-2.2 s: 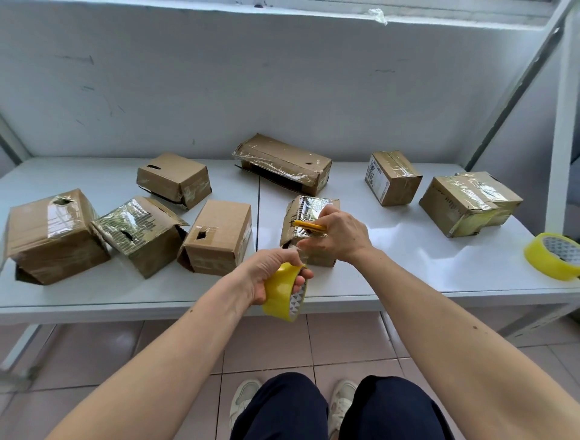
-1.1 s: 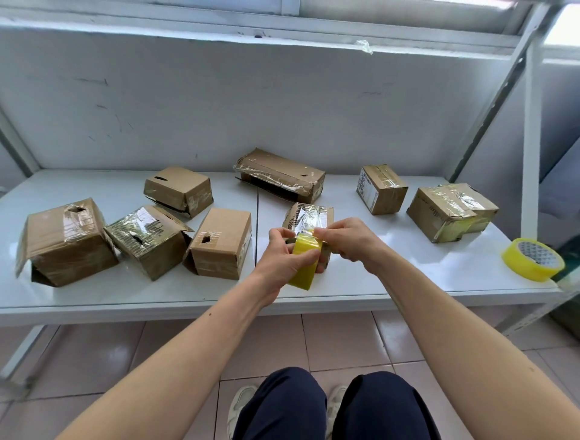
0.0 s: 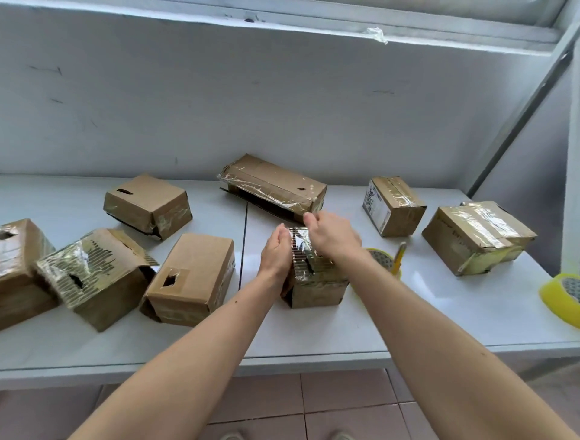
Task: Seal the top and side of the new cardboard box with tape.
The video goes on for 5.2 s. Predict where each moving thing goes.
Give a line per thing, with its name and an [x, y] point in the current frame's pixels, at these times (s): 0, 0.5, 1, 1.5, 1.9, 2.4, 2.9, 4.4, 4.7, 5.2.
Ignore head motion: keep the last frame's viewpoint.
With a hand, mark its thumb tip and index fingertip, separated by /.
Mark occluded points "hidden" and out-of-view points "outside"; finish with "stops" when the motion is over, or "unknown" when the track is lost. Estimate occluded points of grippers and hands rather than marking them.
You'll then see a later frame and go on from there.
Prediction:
yellow tape roll: [378, 266] [378, 266] [378, 266] [378, 266] [378, 266] [378, 266] [374, 272] [332, 359] [336, 350] [324, 331]
yellow utility knife: [398, 259] [398, 259] [398, 259] [398, 259] [398, 259] [398, 259] hidden [340, 237] [325, 215] [314, 218]
left hand: [287, 227]/[295, 222] [285, 231]/[297, 237] [291, 231]/[303, 237] [289, 229]/[298, 235] [294, 228]/[300, 231] [295, 228]/[303, 236] [298, 218]/[291, 218] [350, 320]/[336, 314] [345, 304]/[346, 313] [333, 287]/[338, 301]
right hand: [309, 213]/[315, 225] [296, 228]/[314, 223] [306, 243]/[320, 224] [308, 282]/[313, 243] [299, 263]/[305, 239] [316, 265]/[308, 245] [387, 287]/[378, 276] [339, 208]/[353, 211] [322, 201]/[334, 203] [312, 211]/[322, 211]

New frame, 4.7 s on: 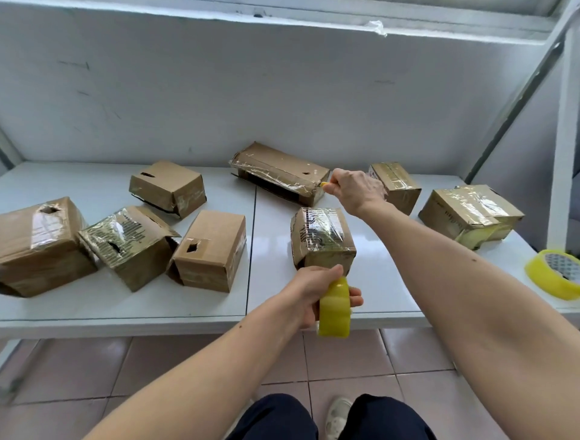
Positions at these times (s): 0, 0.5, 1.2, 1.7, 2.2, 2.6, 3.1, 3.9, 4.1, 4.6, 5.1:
small printed cardboard box: [323, 240] [323, 240] [323, 240] [323, 240] [315, 239] [314, 236] [315, 219] [319, 233] [315, 236] [316, 227] [315, 221]
yellow tape roll: [334, 307] [324, 293] [320, 291] [318, 290] [314, 295] [313, 293] [314, 282] [318, 278] [313, 274] [313, 269] [306, 290]
yellow utility knife: [324, 185] [316, 191] [310, 182] [357, 231] stops
left hand: [343, 268]/[344, 277] [333, 256]/[337, 269] [329, 254]/[334, 265] [333, 257]/[334, 264] [334, 277]/[336, 272] [330, 269]/[335, 270] [321, 246]/[320, 251] [330, 243]/[322, 245] [333, 253]/[320, 242] [323, 255]/[317, 239] [326, 254]/[322, 266]
right hand: [325, 182]/[335, 184] [316, 192]/[324, 193] [304, 189]/[315, 201] [341, 200]/[353, 207] [306, 208]/[313, 192] [328, 229]/[323, 223] [336, 179]/[323, 196] [310, 193]/[318, 199] [299, 203]/[316, 193] [328, 219]/[324, 209] [336, 171]/[328, 193]

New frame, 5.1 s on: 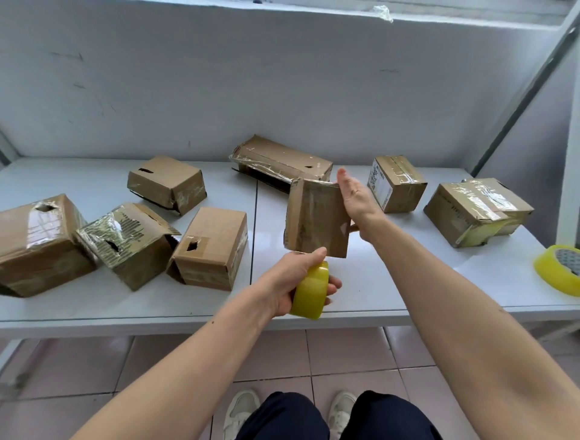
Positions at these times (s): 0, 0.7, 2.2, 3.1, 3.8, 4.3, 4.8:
small printed cardboard box: [318, 218] [306, 238] [315, 222] [311, 214] [320, 208] stops
yellow tape roll: [310, 289] [310, 293] [295, 281] [314, 253] [313, 264] stops
yellow utility knife: [365, 230] [365, 230] hidden hidden [365, 230] [375, 217] [342, 225]
left hand: [330, 252]/[326, 265] [319, 252]/[332, 271] [309, 245]/[314, 252] [327, 234]/[318, 225] [332, 241]/[320, 225] [324, 232]/[320, 223] [326, 230]/[320, 222]
right hand: [341, 165]/[332, 189] [304, 190]/[309, 202] [331, 208]/[324, 214] [299, 179]/[316, 182] [364, 238]/[373, 235] [391, 220]/[387, 228] [356, 225]/[358, 224]

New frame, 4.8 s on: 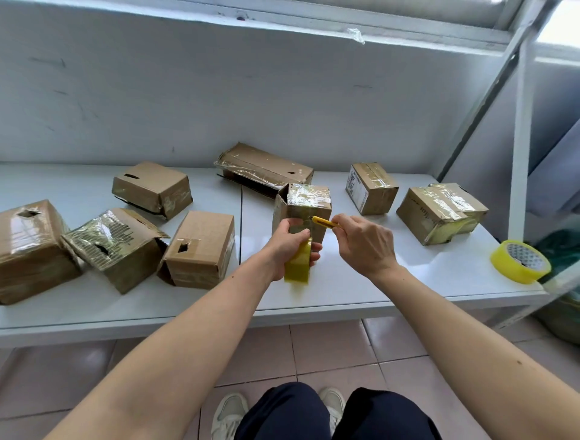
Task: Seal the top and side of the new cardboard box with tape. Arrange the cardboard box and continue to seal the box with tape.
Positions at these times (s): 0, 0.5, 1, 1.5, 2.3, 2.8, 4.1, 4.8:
small printed cardboard box: [303, 209] [303, 209] [299, 215] [301, 218] [301, 216] [308, 211] [309, 220] [313, 222]
yellow tape roll: [298, 259] [295, 258] [290, 259] [286, 265] [281, 258] [290, 262] [372, 236] [372, 236]
yellow utility knife: [325, 222] [330, 243] [303, 201] [300, 213] [308, 180] [301, 224] hidden hidden
left hand: [309, 230]/[303, 223] [307, 232]/[299, 228] [305, 234]/[301, 232] [302, 241]/[302, 242] [297, 234]/[292, 232] [311, 241]/[304, 233] [280, 176]/[302, 184] [287, 174]/[302, 182]
right hand: [337, 225]/[339, 225] [345, 240]/[347, 248] [296, 208]/[309, 198] [296, 217]/[311, 210] [312, 194]/[311, 196] [299, 218]/[320, 239] [309, 175]/[313, 187] [312, 170]/[315, 184]

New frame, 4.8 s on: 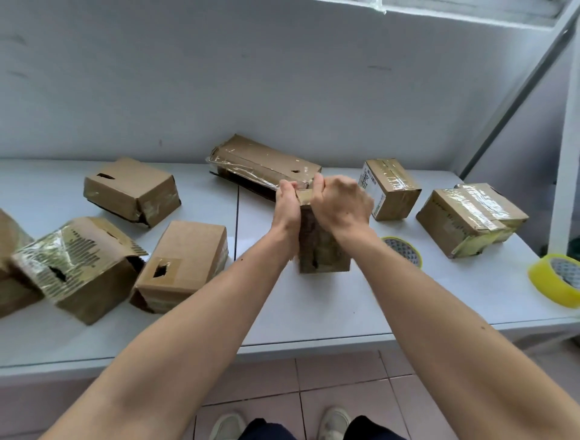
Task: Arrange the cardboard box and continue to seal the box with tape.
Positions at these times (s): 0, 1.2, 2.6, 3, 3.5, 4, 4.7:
small printed cardboard box: [321, 234] [309, 273] [306, 256] [310, 279] [307, 275] [301, 267] [300, 266]
yellow utility knife: hidden [393, 272] [393, 272] [393, 272] [393, 272] [393, 272] [433, 276]
left hand: [290, 176]/[309, 186] [282, 225]/[291, 236] [270, 208]/[299, 226] [278, 227]/[290, 231] [274, 234]/[282, 235] [296, 243]/[283, 217] [290, 229]/[283, 208]
right hand: [321, 172]/[324, 188] [297, 238]/[313, 221] [306, 204]/[318, 202] [287, 219]/[307, 227] [294, 237]/[316, 226] [314, 234]/[303, 249] [389, 293]/[391, 269]

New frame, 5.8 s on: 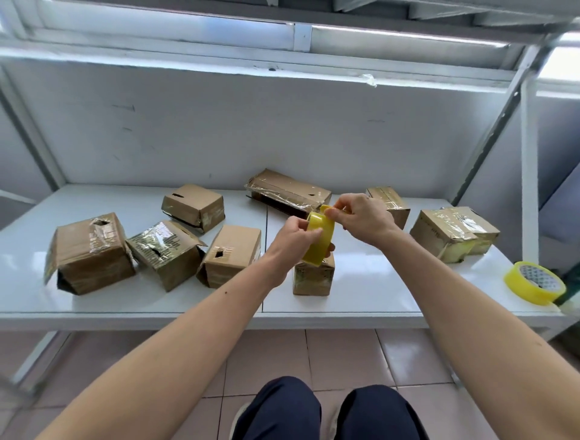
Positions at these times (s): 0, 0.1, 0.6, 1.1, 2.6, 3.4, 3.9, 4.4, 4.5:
small printed cardboard box: [314, 272] [314, 272] [314, 272] [314, 272] [309, 241] [306, 247] [307, 228] [312, 214] [313, 212]
yellow tape roll: [317, 238] [311, 252] [318, 295] [325, 294] [311, 289] [303, 302] [303, 269] [304, 274] [306, 267]
yellow utility knife: [324, 209] [324, 203] [327, 200] [318, 215] [329, 243] [336, 249] [329, 238] hidden hidden
left hand: [320, 227]/[316, 226] [316, 231]/[304, 231] [324, 258]/[321, 254] [330, 264]/[320, 262] [323, 273]/[307, 243] [314, 275]/[300, 262] [308, 256]/[297, 242] [310, 244]/[285, 235] [312, 238]/[287, 226]
right hand: [325, 208]/[334, 216] [324, 201]/[335, 215] [327, 199]/[334, 212] [317, 213]/[325, 223] [318, 238]/[319, 231] [316, 254]/[321, 233] [320, 236]/[322, 227] [335, 201]/[334, 217] [336, 197]/[330, 209]

